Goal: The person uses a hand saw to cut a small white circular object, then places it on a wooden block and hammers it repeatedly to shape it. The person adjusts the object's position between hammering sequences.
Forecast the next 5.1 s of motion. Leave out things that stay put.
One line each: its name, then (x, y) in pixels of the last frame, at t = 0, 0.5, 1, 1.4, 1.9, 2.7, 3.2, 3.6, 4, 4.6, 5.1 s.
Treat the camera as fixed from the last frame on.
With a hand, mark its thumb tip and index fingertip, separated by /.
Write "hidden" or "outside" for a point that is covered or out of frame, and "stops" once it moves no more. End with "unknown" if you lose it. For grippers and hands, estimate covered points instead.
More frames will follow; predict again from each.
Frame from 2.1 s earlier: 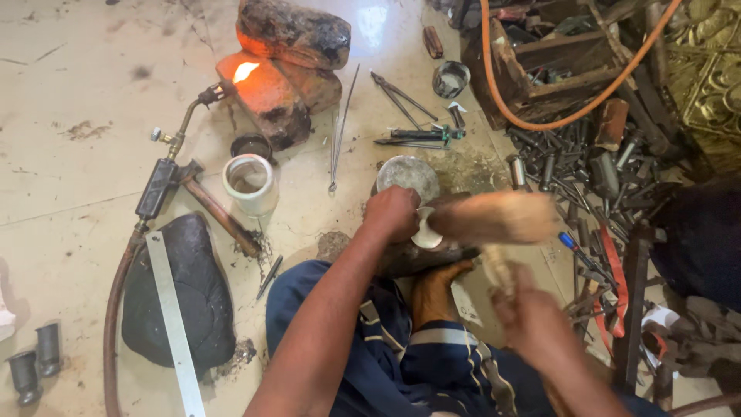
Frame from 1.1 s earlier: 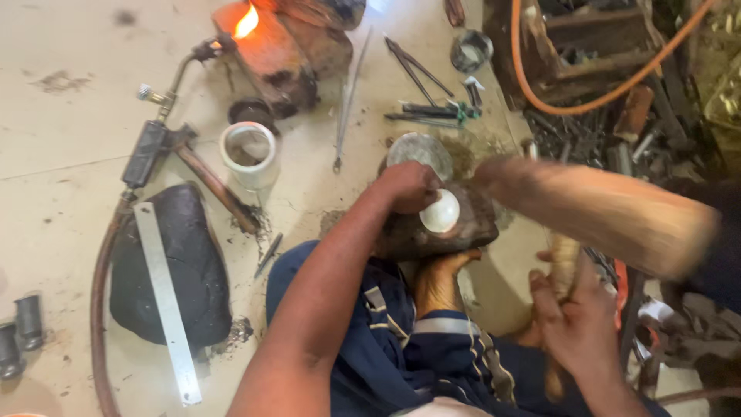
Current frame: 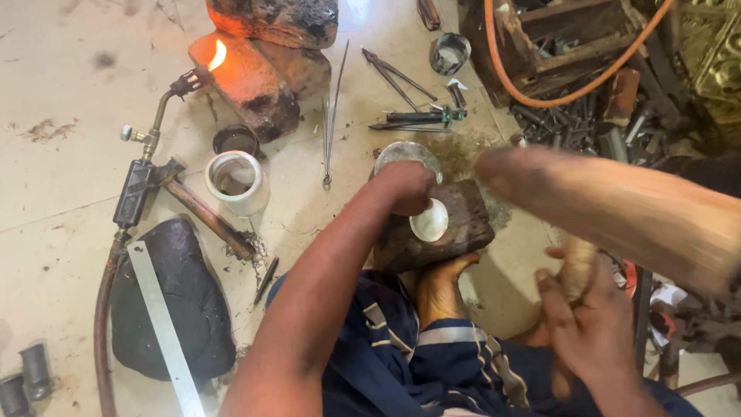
wooden mallet: (614, 218) (488, 222) (469, 226) (557, 209) (532, 231) (462, 224) (468, 211) (482, 206) (455, 231) (453, 232) (500, 213)
small round silvery-white dish: (428, 220) (423, 223) (418, 224) (414, 225) (416, 221) (404, 223) (414, 223) stops
left hand: (422, 206)/(417, 199) (416, 205)/(409, 204) (410, 202)/(403, 195) (412, 206)/(409, 205) (408, 206)/(401, 208) (408, 203)/(410, 201) (408, 208)/(401, 205) (405, 215)/(397, 215) (401, 212)/(397, 201) (407, 207)/(396, 207) (407, 208)/(394, 218)
right hand: (537, 284)/(546, 271) (503, 291)/(512, 263) (491, 295)/(499, 271) (522, 288)/(535, 266) (498, 298)/(505, 288) (480, 302)/(495, 281) (492, 295)/(502, 265) (493, 289)/(508, 268) (487, 305)/(488, 280) (488, 302)/(488, 267) (494, 294)/(506, 271)

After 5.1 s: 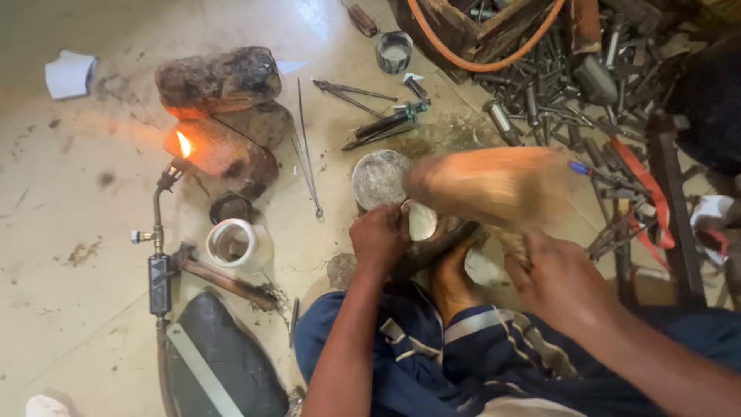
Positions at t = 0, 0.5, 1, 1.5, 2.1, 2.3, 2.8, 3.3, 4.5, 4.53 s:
wooden mallet: (492, 188) (462, 209) (458, 202) (523, 200) (477, 192) (549, 192) (458, 216) (458, 215) (502, 204) (463, 211)
left hand: (406, 211)/(397, 224) (410, 204)/(399, 201) (405, 206)/(398, 206) (405, 209)/(396, 219) (411, 203)/(403, 200) (409, 206)/(403, 206) (407, 209)/(399, 216) (409, 203)/(394, 200) (412, 207)/(405, 208) (412, 208)/(405, 209)
right hand: (513, 269)/(518, 243) (511, 280)/(509, 252) (510, 270)/(511, 241) (509, 255)/(514, 237) (519, 273)/(521, 236) (513, 268)/(510, 240) (510, 284)/(507, 253) (506, 279)/(498, 250) (519, 271)/(513, 234) (518, 273)/(512, 238)

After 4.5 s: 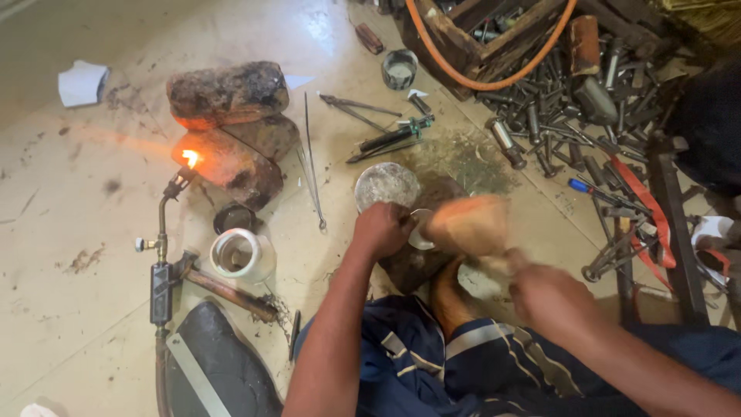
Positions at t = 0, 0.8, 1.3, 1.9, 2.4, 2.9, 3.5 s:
wooden mallet: (467, 226) (463, 234) (542, 192) (461, 216) (459, 225) (460, 236) (510, 227)
left hand: (415, 222)/(408, 223) (411, 229)/(403, 231) (412, 222)/(405, 223) (410, 216)/(402, 223) (411, 211)/(398, 203) (409, 224)/(402, 226) (408, 221)/(402, 225)
right hand: (521, 290)/(515, 254) (521, 297)/(516, 269) (522, 263)/(527, 239) (519, 284)/(512, 251) (521, 284)/(514, 263) (514, 286)/(512, 269) (518, 282)/(520, 262)

